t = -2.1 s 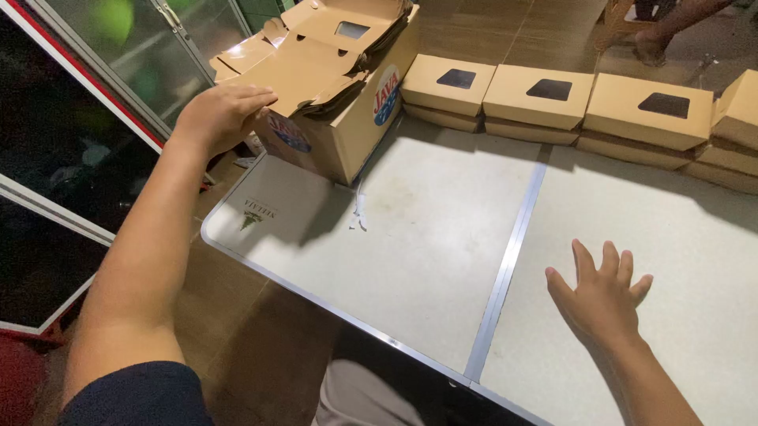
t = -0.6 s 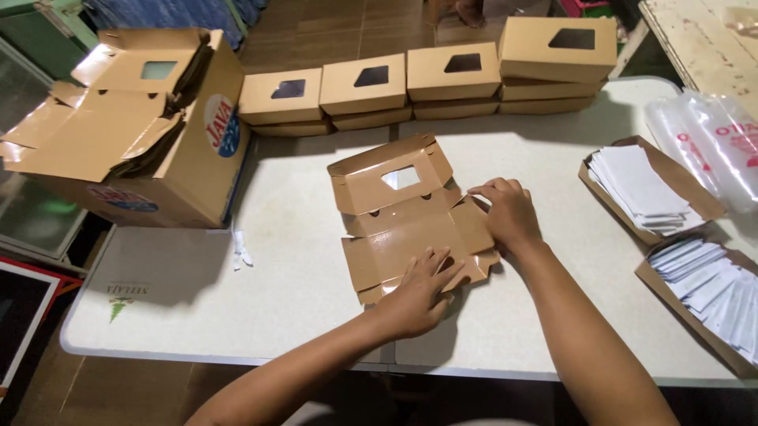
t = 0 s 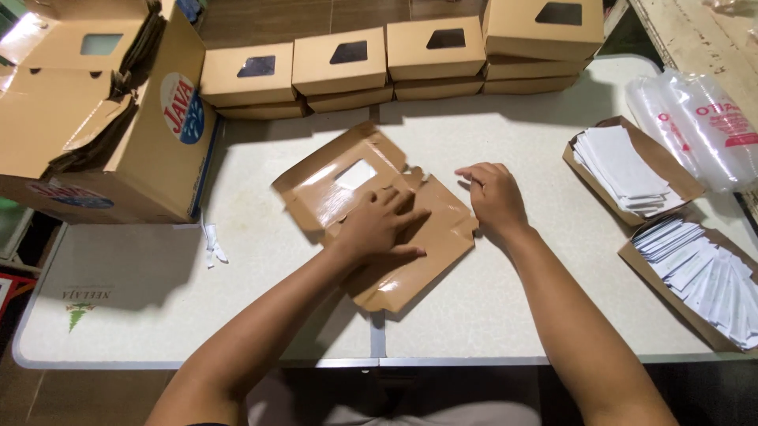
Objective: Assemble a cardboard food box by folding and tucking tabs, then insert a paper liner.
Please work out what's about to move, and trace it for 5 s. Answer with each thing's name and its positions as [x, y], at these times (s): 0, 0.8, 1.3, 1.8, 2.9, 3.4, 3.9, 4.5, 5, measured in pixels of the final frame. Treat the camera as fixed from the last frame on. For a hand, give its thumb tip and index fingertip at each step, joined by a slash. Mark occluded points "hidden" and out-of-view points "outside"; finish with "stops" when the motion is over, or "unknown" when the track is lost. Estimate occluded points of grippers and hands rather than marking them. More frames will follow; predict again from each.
brown cardboard food box blank with window: [377, 218] [344, 219] [343, 220] [343, 221] [360, 232] [361, 225] [369, 218] [389, 227] [386, 227]
left hand: [425, 257]/[429, 212] [403, 218]/[388, 182] [400, 218]/[388, 183] [394, 217]/[390, 185] [381, 221]/[384, 183] [377, 220]/[374, 173] [378, 211]/[365, 176] [398, 222]/[387, 184] [397, 220]/[388, 184]
right hand: [473, 180]/[455, 177] [433, 203]/[443, 164] [421, 218]/[419, 203] [431, 201]/[420, 187] [405, 234]/[404, 223] [426, 209]/[416, 190] [441, 211]/[433, 200] [432, 212]/[433, 197] [406, 218]/[418, 203]

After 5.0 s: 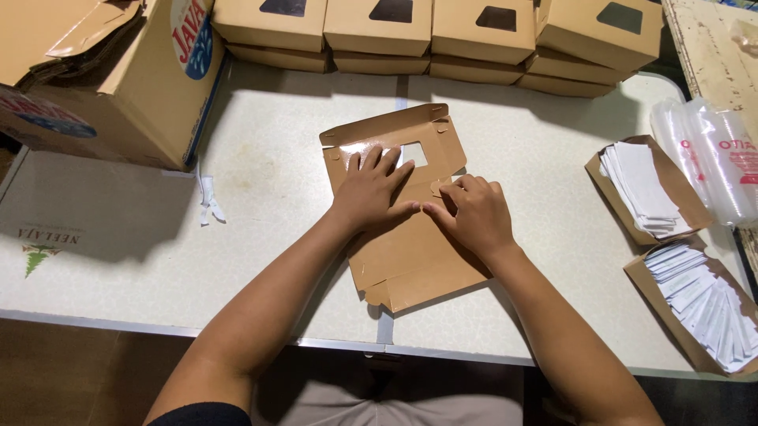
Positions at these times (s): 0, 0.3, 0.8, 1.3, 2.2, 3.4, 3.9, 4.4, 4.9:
brown cardboard food box blank with window: [405, 209] [409, 210] [416, 222] [414, 239] stops
left hand: [420, 205]/[412, 165] [400, 175]/[407, 170] [392, 186]/[386, 147] [404, 200]/[401, 161] [407, 206]/[408, 165] [410, 190]/[411, 176] [385, 171]/[376, 131] [386, 177]/[399, 160] [382, 171]/[389, 137]
right hand: [429, 204]/[442, 190] [443, 191]/[452, 187] [476, 206]/[481, 174] [443, 210]/[446, 188] [479, 205]/[481, 161] [455, 189]/[460, 161] [465, 184]/[478, 162] [466, 183]/[476, 162] [468, 186]/[467, 154]

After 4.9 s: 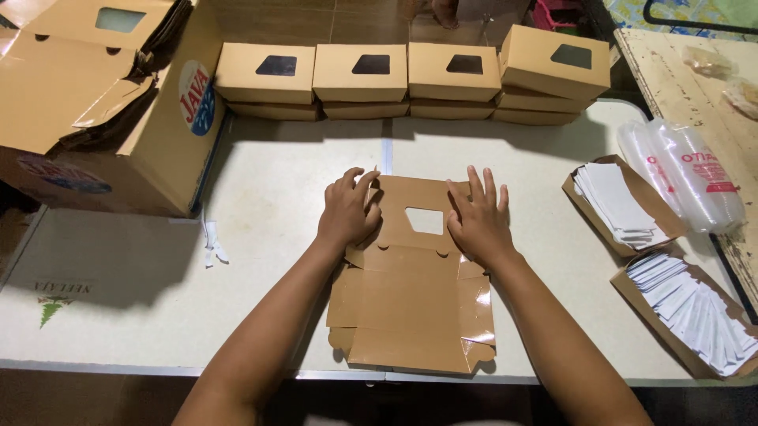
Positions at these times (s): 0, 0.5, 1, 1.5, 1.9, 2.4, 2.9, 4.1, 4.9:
brown cardboard food box blank with window: [411, 269] [410, 270] [410, 271] [407, 275] [407, 276] [410, 269] [404, 257] [415, 225] [422, 215]
left hand: [372, 206]/[376, 174] [379, 205]/[386, 172] [368, 201]/[364, 186] [372, 206]/[384, 201] [372, 208]/[385, 185] [372, 208]/[359, 163] [361, 200]/[356, 166] [391, 214]/[388, 193] [382, 208]/[382, 181]
right hand: [453, 213]/[449, 184] [460, 226]/[435, 189] [455, 215]/[438, 195] [447, 218]/[434, 213] [458, 213]/[441, 197] [470, 200]/[467, 201] [452, 210]/[473, 174] [408, 254]/[421, 210] [415, 241]/[432, 200]

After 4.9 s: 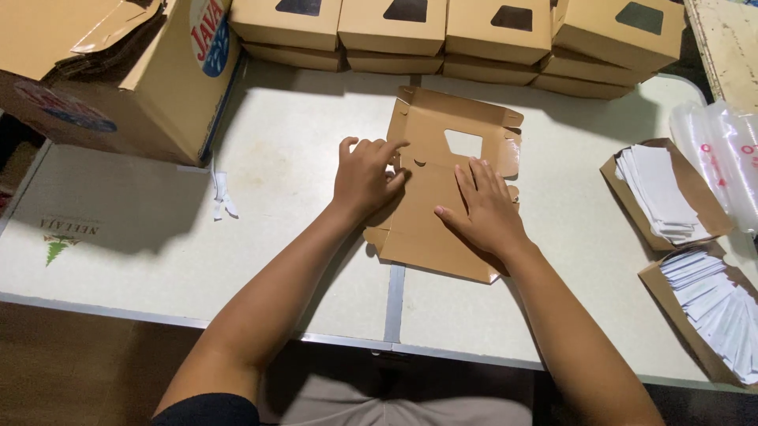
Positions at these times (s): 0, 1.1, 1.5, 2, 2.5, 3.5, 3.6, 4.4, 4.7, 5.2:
brown cardboard food box blank with window: [445, 185] [448, 181] [458, 176] [467, 176] [470, 174] [472, 184] [472, 186] [468, 186] [474, 186] [477, 172]
left hand: [403, 173]/[406, 143] [417, 184]/[419, 176] [396, 180]/[393, 157] [432, 228]/[447, 188] [434, 221]/[439, 202] [420, 252]/[430, 242] [423, 256]/[432, 249] [394, 249]/[402, 238] [404, 244]/[402, 238] [447, 223]/[432, 210]
right hand: [435, 211]/[457, 169] [438, 207]/[456, 166] [447, 203]/[468, 164] [449, 201]/[472, 163] [453, 198]/[475, 163] [460, 204]/[477, 168] [461, 205]/[477, 169] [463, 203]/[473, 169] [487, 193]/[483, 172] [535, 165]/[498, 155]

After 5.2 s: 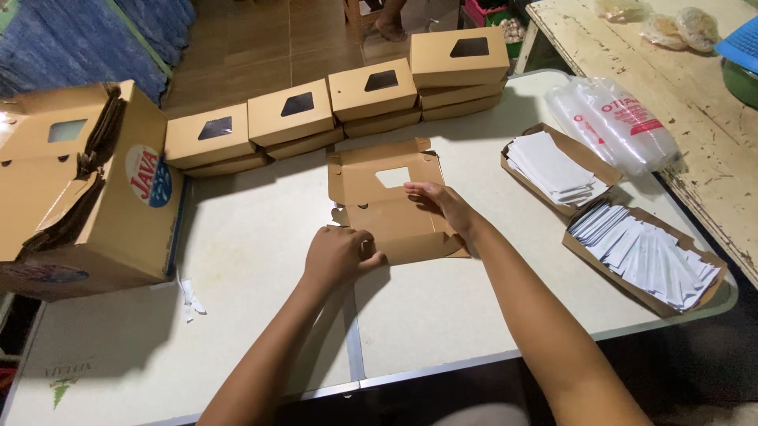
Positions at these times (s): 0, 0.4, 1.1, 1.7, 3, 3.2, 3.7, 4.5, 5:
brown cardboard food box blank with window: [391, 204] [391, 203] [388, 223] [380, 236] [363, 237] [354, 242] [336, 248] [341, 251] [335, 239]
left hand: [382, 254]/[370, 247] [403, 260]/[383, 234] [423, 294]/[416, 289] [409, 277]/[400, 246] [357, 257]/[361, 231] [360, 256]/[363, 231] [354, 257]/[357, 243] [326, 246]/[325, 240] [339, 244]/[329, 218]
right hand: [427, 183]/[406, 184] [434, 178]/[407, 181] [402, 237]/[402, 212] [420, 200]/[422, 188] [419, 200]/[413, 187] [427, 183]/[401, 183] [370, 259]/[360, 232] [363, 255]/[360, 230] [376, 279]/[360, 208]

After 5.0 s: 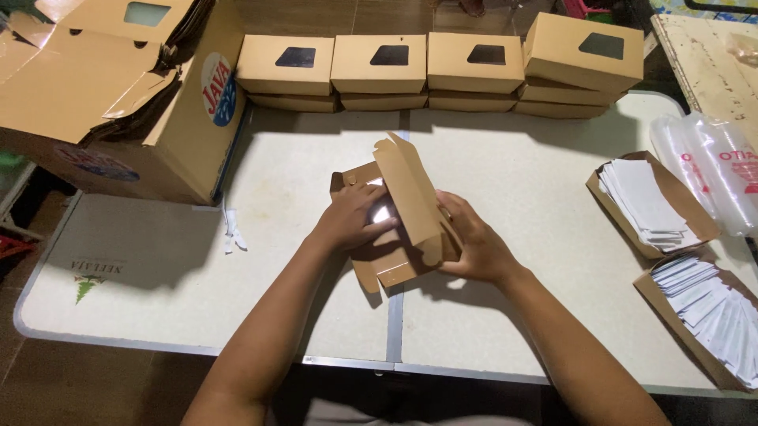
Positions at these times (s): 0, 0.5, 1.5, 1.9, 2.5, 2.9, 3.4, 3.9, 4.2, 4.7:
brown cardboard food box blank with window: [397, 215] [426, 203] [457, 217] [460, 220] [457, 216] [450, 214] [438, 211] [464, 203] [464, 211] [457, 210]
left hand: [400, 222]/[391, 191] [384, 225]/[399, 189] [377, 201]/[360, 160] [393, 213]/[389, 168] [398, 221]/[401, 178] [360, 199]/[341, 149] [368, 184]/[358, 152] [415, 240]/[426, 188] [421, 239]/[437, 203] [425, 235]/[438, 196]
right hand: [430, 269]/[436, 192] [500, 207]/[542, 161] [422, 257]/[422, 207] [417, 259]/[418, 207] [397, 273]/[416, 205] [418, 240]/[421, 200] [422, 232]/[429, 202] [436, 247]/[450, 197] [437, 246]/[451, 197] [457, 267]/[469, 223]

